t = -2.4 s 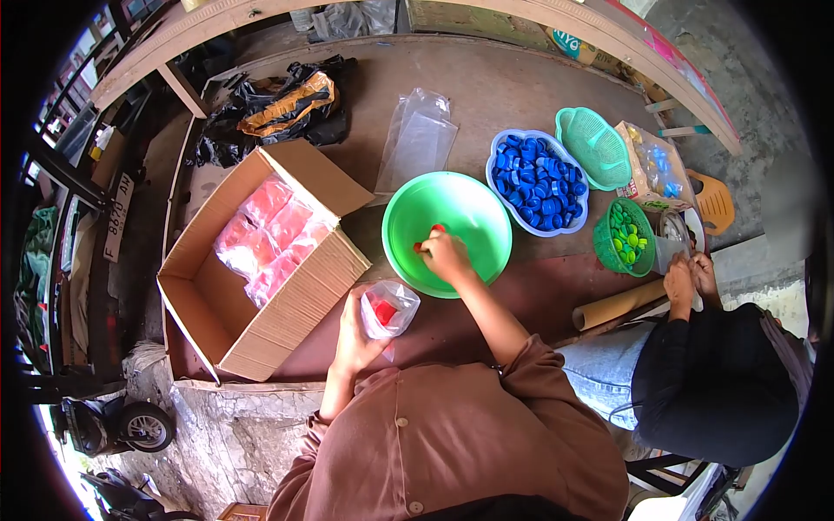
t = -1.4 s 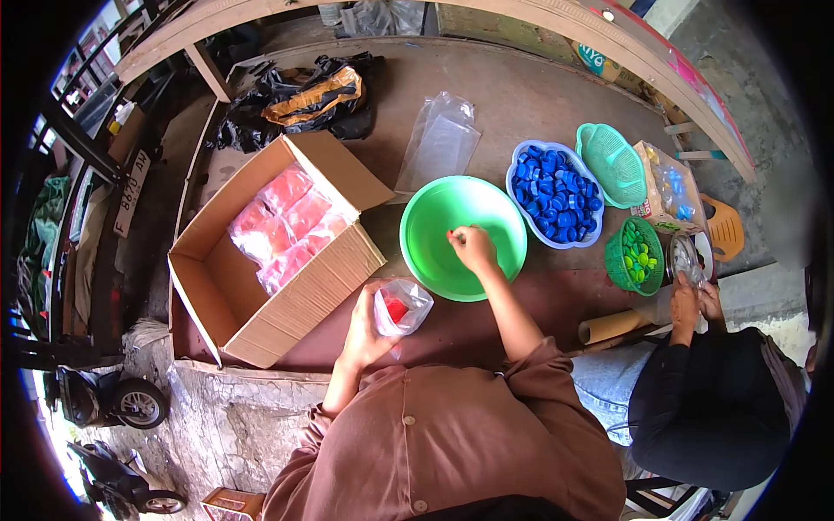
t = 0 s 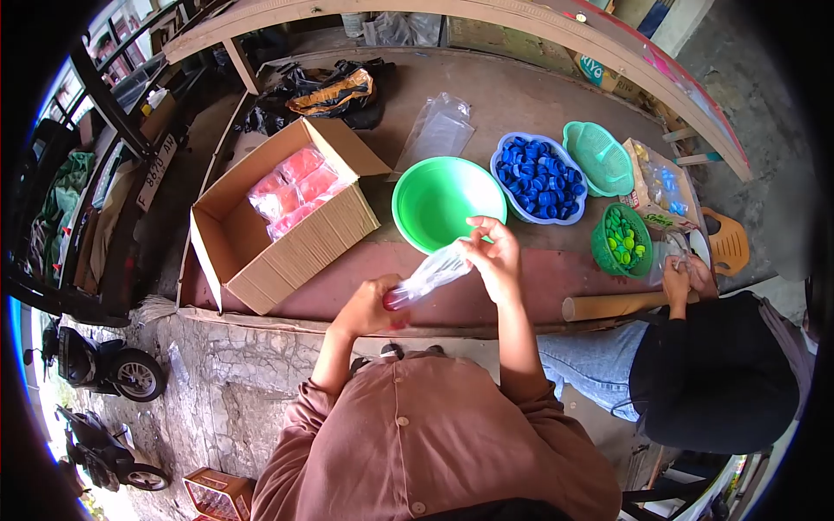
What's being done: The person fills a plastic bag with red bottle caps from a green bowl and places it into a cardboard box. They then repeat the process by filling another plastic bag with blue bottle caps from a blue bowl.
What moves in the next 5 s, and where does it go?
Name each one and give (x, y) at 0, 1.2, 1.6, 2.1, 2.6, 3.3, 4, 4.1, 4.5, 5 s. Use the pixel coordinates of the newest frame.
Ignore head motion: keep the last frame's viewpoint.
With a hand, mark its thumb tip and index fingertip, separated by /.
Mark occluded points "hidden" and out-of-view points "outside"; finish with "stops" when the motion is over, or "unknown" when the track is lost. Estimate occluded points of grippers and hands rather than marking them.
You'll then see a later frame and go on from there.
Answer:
clear plastic bag of red caps: (421, 281) (429, 351) (447, 358) (447, 362) (418, 361) (437, 328) (441, 330) (440, 338) (453, 338) (446, 329)
left hand: (410, 313)/(404, 295) (397, 362)/(400, 346) (401, 381)/(398, 359) (426, 391)/(430, 365) (410, 378)/(402, 368) (425, 357)/(422, 332) (409, 352)/(402, 341) (406, 347)/(397, 343) (408, 359)/(402, 352) (411, 355)/(417, 338)
right hand: (458, 245)/(466, 221) (457, 337)/(454, 319) (491, 320)/(493, 310) (486, 340)/(497, 330) (447, 353)/(442, 330) (454, 320)/(466, 294) (501, 292)/(493, 290) (490, 302)/(488, 288) (505, 301)/(506, 270) (497, 319)/(492, 283)

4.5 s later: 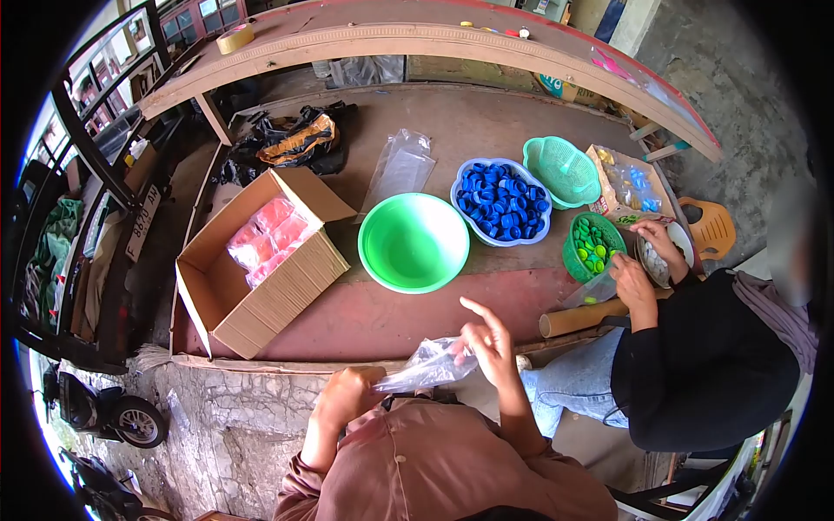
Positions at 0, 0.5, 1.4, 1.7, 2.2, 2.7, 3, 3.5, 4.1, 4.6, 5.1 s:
clear plastic bag of red caps: (418, 369) (410, 360) (413, 352) (387, 339) (374, 368) (376, 350) (373, 317) (374, 318) (364, 321) (357, 350) (358, 358)
left hand: (380, 391)/(374, 385) (381, 387)/(386, 371) (378, 361)/(377, 349) (394, 357)/(389, 333) (357, 372)/(367, 360) (364, 367)/(367, 358) (360, 341)/(359, 342) (373, 328)/(358, 319) (365, 329)/(363, 318) (356, 352)/(351, 351) (367, 367)/(331, 341)
right hand: (462, 329)/(462, 299) (457, 347)/(450, 313) (481, 328)/(488, 310) (422, 375)/(423, 325) (392, 375)/(400, 368) (390, 360)/(390, 354) (389, 333)/(390, 328) (392, 324)/(394, 326) (387, 318)/(384, 310) (382, 350)/(378, 331) (379, 355)/(376, 342)

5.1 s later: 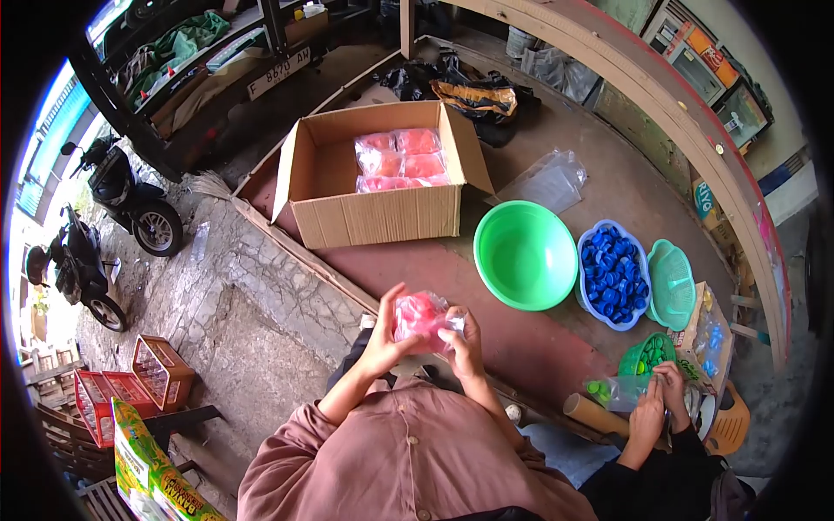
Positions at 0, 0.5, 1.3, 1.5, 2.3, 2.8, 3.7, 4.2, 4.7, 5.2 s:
clear plastic bag of red caps: (421, 322) (360, 269) (340, 155) (338, 145) (335, 151) stops
clear plastic bag for blue caps: hidden hidden hidden hidden hidden (557, 183) (543, 176) (492, 229) (474, 261) (473, 260)
left hand: (425, 336)/(409, 290) (357, 294)/(368, 263) (336, 173)/(346, 158) (343, 157)/(351, 145) outside (510, 186)/(515, 184) (521, 168)/(533, 162) (447, 224)/(481, 219) (479, 278)/(469, 268) (440, 253)/(452, 250)
right hand: (441, 332)/(446, 318) (384, 295)/(381, 254) (408, 247)/(410, 237) (409, 254)/(411, 244) (483, 326)/(485, 318) (525, 313)/(528, 309) (525, 301)/(528, 293) (569, 253)/(563, 234) (467, 282)/(478, 264) (479, 279)/(483, 282)

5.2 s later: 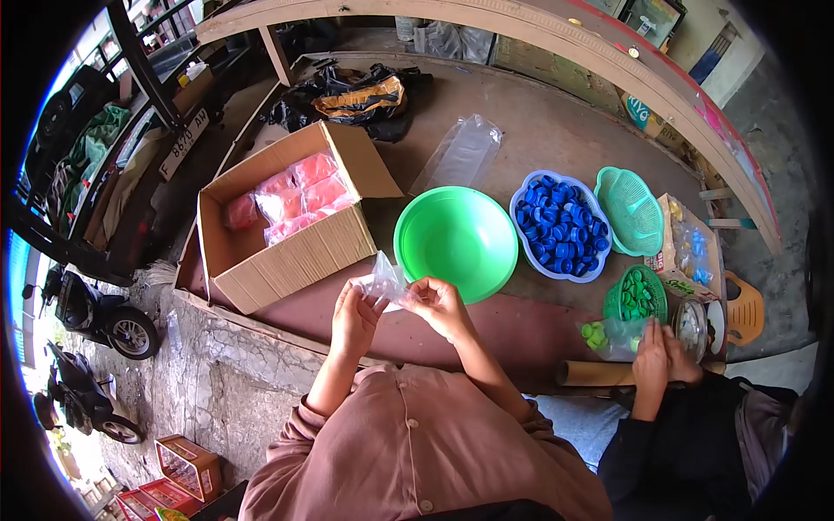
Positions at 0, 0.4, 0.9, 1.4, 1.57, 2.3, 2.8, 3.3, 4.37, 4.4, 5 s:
clear plastic bag for blue caps: (384, 283) (406, 294) (407, 306) (399, 301) (401, 299) (390, 298) (413, 309) (401, 301) (408, 315) (412, 303) (506, 270)
left hand: (356, 284)/(366, 276) (376, 300)/(391, 290) (403, 307)/(411, 307) (362, 280)/(376, 285) (375, 291)/(381, 301) (365, 277)/(385, 274) (418, 324)/(396, 296) (385, 311)/(386, 291) (387, 301)/(385, 287) (389, 299)/(387, 284) (485, 297)/(521, 238)
right hand: (403, 297)/(409, 298) (433, 278)/(433, 279) (424, 275)/(423, 281) (417, 277)/(409, 285) (435, 266)/(427, 277) (411, 302)/(416, 262) (411, 292)/(407, 273) (416, 307)/(407, 274) (413, 318)/(417, 305) (410, 323)/(414, 313) (493, 282)/(502, 266)

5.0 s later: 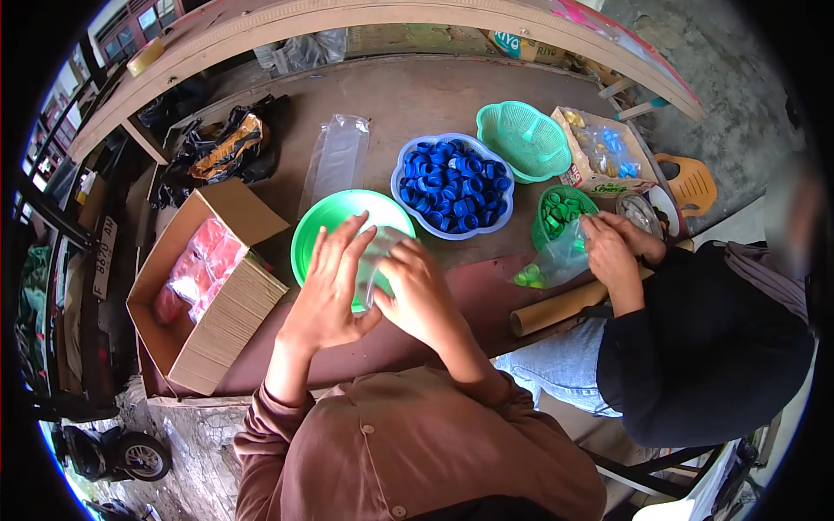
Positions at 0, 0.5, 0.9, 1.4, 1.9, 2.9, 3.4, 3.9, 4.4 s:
clear plastic bag for blue caps: (374, 264) (379, 290) (375, 274) (371, 264) (361, 265) (364, 260) (358, 265) (365, 265) (338, 259)
blue bottle cap: hidden hidden hidden hidden (478, 226) (354, 269) (348, 269) (357, 272) hidden
blue bottle cap: hidden hidden hidden hidden hidden hidden (471, 216) (384, 245) (332, 270)
left hand: (374, 297)/(374, 227) (379, 306)/(396, 254) (374, 286)/(387, 233) (372, 284)/(379, 236) (370, 280)/(347, 231) (376, 280)/(350, 236) (368, 285)/(340, 241) (375, 283)/(349, 241) (353, 280)/(321, 239)
right hand: (380, 278)/(381, 258) (383, 305)/(376, 299) (372, 285)/(375, 267) (382, 270)/(384, 253) (469, 222)/(477, 217) (373, 271)/(375, 251) (461, 212)/(467, 205) (395, 252)/(395, 245) (440, 244)/(444, 230)

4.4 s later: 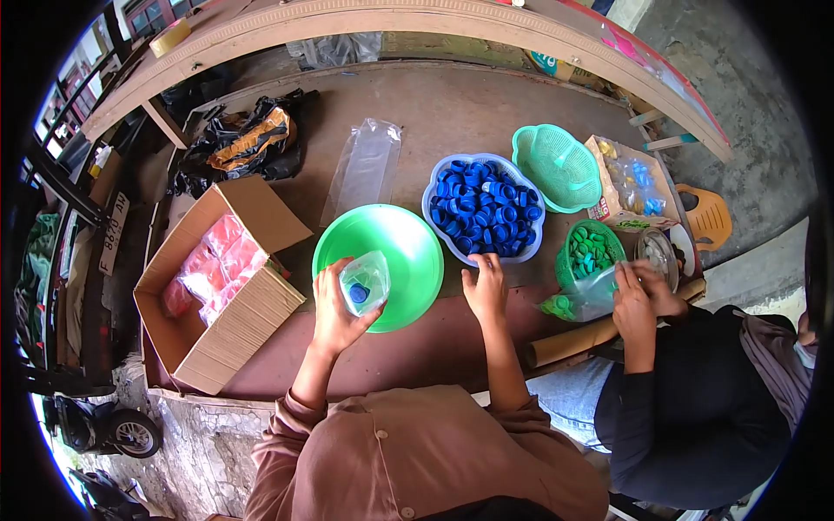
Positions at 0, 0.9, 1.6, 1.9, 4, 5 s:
clear plastic bag for blue caps: (365, 283) (365, 306) (385, 300) (385, 301) (393, 305) hidden
blue scalloped bowl of blue caps: (483, 207) (467, 245) stops
blue bottle cap: (358, 293) (360, 312) (374, 310) hidden hidden hidden
blue bottle cap: hidden (460, 291) (457, 261) (376, 305) hidden hidden
left hand: (378, 305)/(349, 261) (379, 322)/(347, 281) (393, 321)/(367, 278) (394, 321)/(367, 276) (398, 327)/(375, 284) unknown
right hand: (467, 271)/(473, 258) (448, 287)/(455, 282) (473, 267)/(464, 267) (405, 307)/(399, 298) (496, 262)/(489, 262) (481, 261)/(486, 258)

